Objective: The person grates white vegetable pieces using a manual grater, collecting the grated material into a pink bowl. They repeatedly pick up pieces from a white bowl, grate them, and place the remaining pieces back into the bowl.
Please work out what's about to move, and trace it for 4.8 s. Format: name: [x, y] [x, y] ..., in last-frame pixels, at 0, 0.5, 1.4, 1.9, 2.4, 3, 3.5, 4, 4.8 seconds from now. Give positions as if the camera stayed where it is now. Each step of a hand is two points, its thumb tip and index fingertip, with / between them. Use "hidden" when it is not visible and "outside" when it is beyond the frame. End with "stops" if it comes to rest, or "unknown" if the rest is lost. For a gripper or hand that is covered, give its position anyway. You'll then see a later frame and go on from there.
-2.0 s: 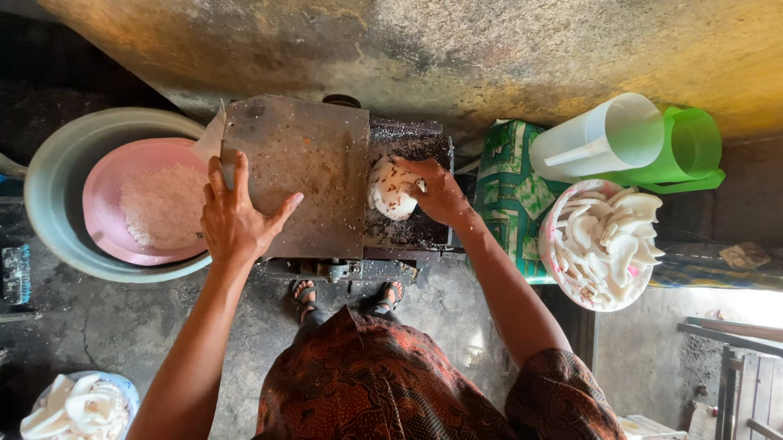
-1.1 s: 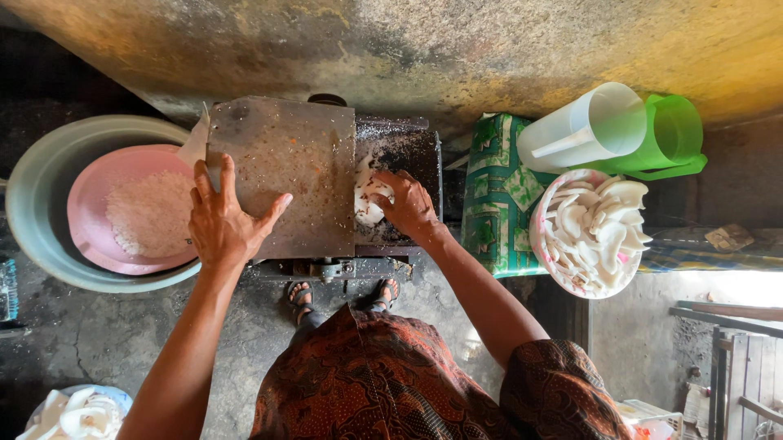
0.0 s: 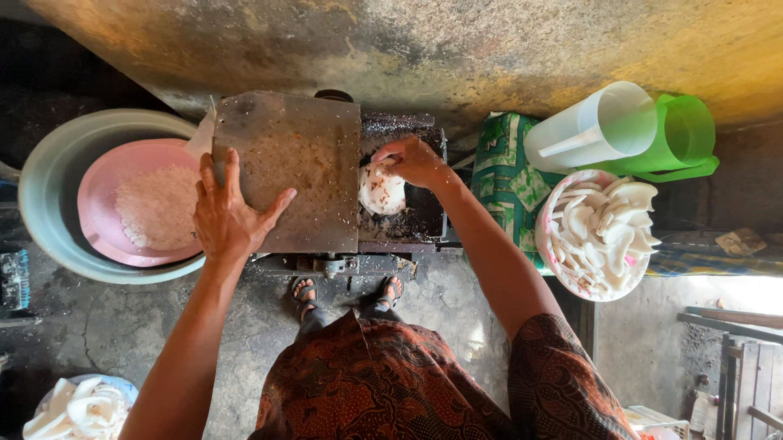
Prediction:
white coconut piece: [382, 189] [381, 185] [381, 180] [375, 187] [371, 180] [384, 202] [369, 210] [373, 172] [371, 188]
right hand: [383, 173]/[372, 160] [376, 162]/[372, 154] [392, 184]/[399, 182] [388, 195]/[392, 193] [380, 198]/[382, 172] [398, 206]/[391, 191] [382, 210]/[380, 210] [387, 166]/[381, 157] [382, 189]/[376, 168]

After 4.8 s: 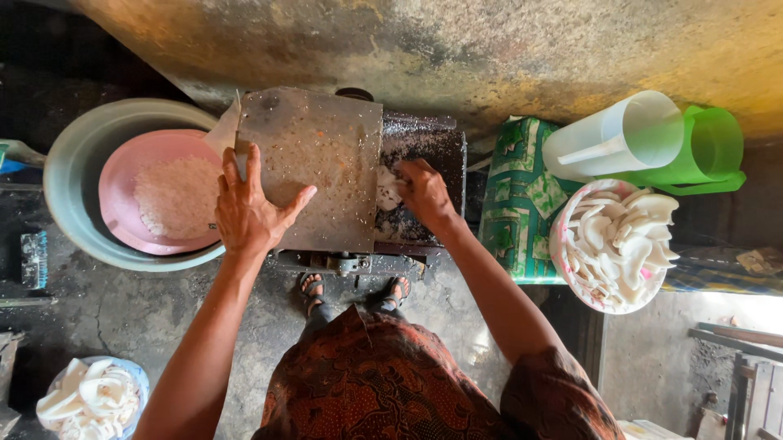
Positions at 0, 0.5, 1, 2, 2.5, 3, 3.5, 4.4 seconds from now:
white coconut piece: hidden hidden hidden hidden hidden [611, 254] [604, 262] [454, 205]
left hand: [314, 190]/[253, 145] [313, 189]/[254, 144] [315, 189]/[254, 144] [313, 190]/[254, 143] [316, 192]/[256, 144] [309, 189]/[261, 148] [291, 188]/[253, 149] [306, 183]/[254, 143]
right hand: [399, 189]/[393, 168] [413, 189]/[404, 193] [406, 191]/[398, 193] [394, 191]/[393, 198] [394, 195]/[391, 202] [599, 246]/[619, 239] [596, 268]/[598, 253] [480, 217]/[469, 197]

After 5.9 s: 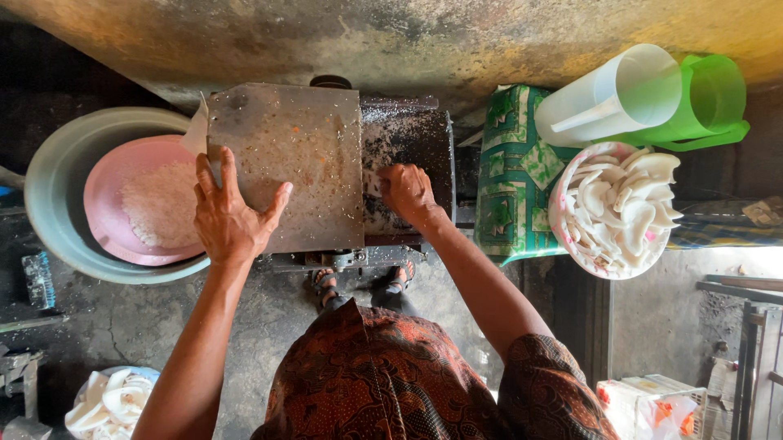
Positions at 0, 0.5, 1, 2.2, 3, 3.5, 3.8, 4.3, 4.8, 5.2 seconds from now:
white coconut piece: hidden hidden hidden [625, 237] [575, 178] [401, 171] [386, 170] [380, 174] stops
left hand: [289, 187]/[225, 149] [288, 188]/[225, 150] [288, 188]/[225, 149] [263, 191]/[243, 188] [284, 183]/[227, 148] stops
right hand: [384, 183]/[377, 177] [382, 178]/[378, 175] [374, 174]/[368, 168] [611, 242]/[639, 226] [607, 209]/[609, 172] [431, 174]/[408, 160] [416, 174]/[390, 162] [405, 170]/[378, 160] [399, 166]/[377, 158] [394, 160]/[376, 153]

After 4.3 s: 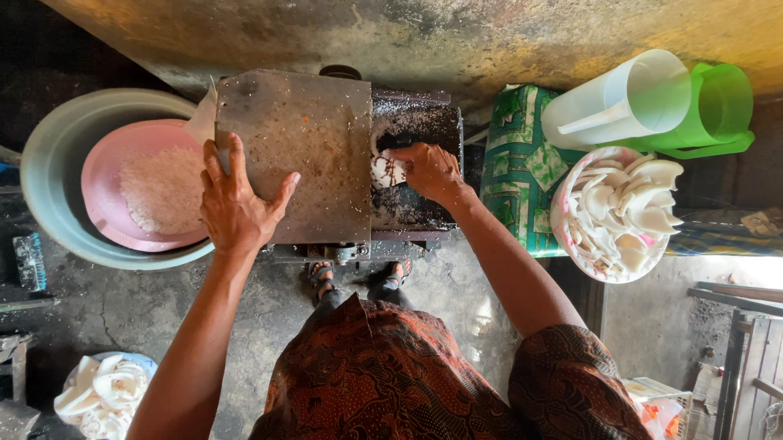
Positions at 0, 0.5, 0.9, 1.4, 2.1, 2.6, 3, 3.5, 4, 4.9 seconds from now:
right hand: [413, 165]/[386, 154] [407, 161]/[384, 152] [402, 155]/[383, 147] [392, 155]/[386, 132] [409, 167]/[404, 167] [395, 172]/[392, 168] [390, 176]/[385, 173] [393, 174]/[390, 175] [390, 164]/[386, 172] [592, 205]/[609, 195]

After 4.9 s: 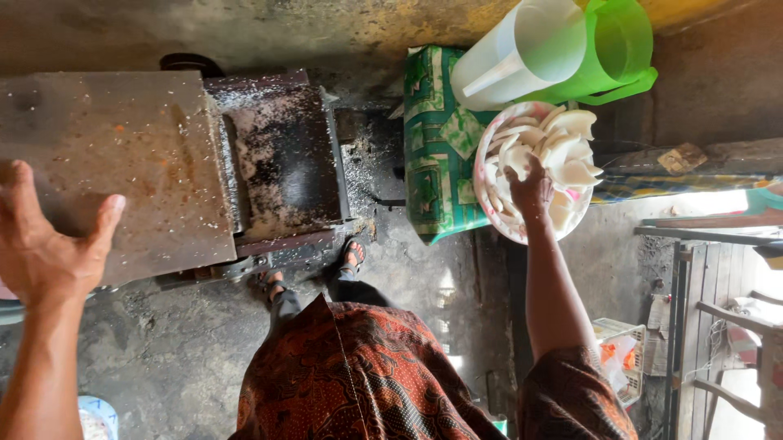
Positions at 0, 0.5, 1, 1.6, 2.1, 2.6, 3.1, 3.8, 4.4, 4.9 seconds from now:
white coconut piece: [519, 163] [525, 163] [324, 147] [268, 150] [268, 158] [267, 162] [262, 166] hidden hidden hidden
white coconut piece: hidden hidden hidden hidden hidden hidden hidden hidden [520, 174] [541, 172]
left hand: [116, 199]/[19, 164] [110, 197]/[22, 166] [112, 192]/[18, 159] [108, 194]/[10, 160] [111, 192]/[9, 158] [113, 192]/[7, 159] [112, 194]/[6, 158] [117, 195]/[2, 157] [116, 194]/[11, 163] [114, 196]/[10, 164]
right hand: [506, 166]/[523, 152] [514, 160]/[521, 162] [348, 159]/[335, 126] [286, 153]/[276, 140] [271, 158]/[273, 148] [292, 163]/[283, 164] [280, 163]/[273, 170] [265, 158]/[262, 166] [499, 194]/[511, 175] [529, 169]/[534, 166]

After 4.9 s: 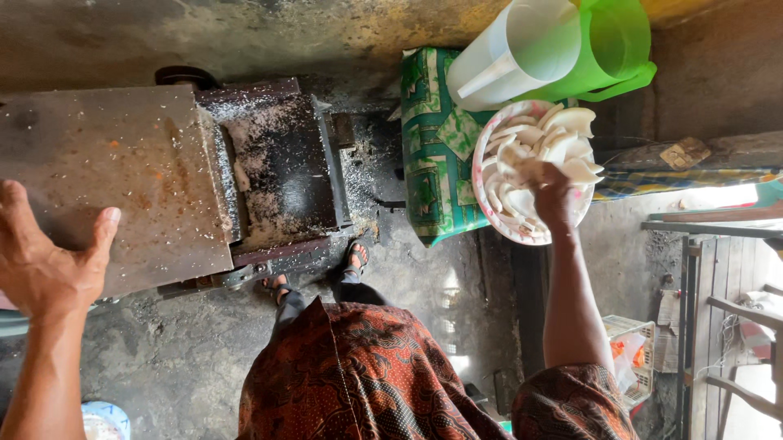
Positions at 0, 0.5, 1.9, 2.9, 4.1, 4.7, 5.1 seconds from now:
white coconut piece: [538, 172] [314, 167] [264, 180] [257, 175] [262, 176] hidden hidden
right hand: [526, 170]/[531, 167] [331, 186]/[332, 140] [266, 180]/[262, 146] [263, 186]/[257, 157] [279, 183]/[271, 177] [268, 173]/[264, 174] [271, 166]/[266, 170]

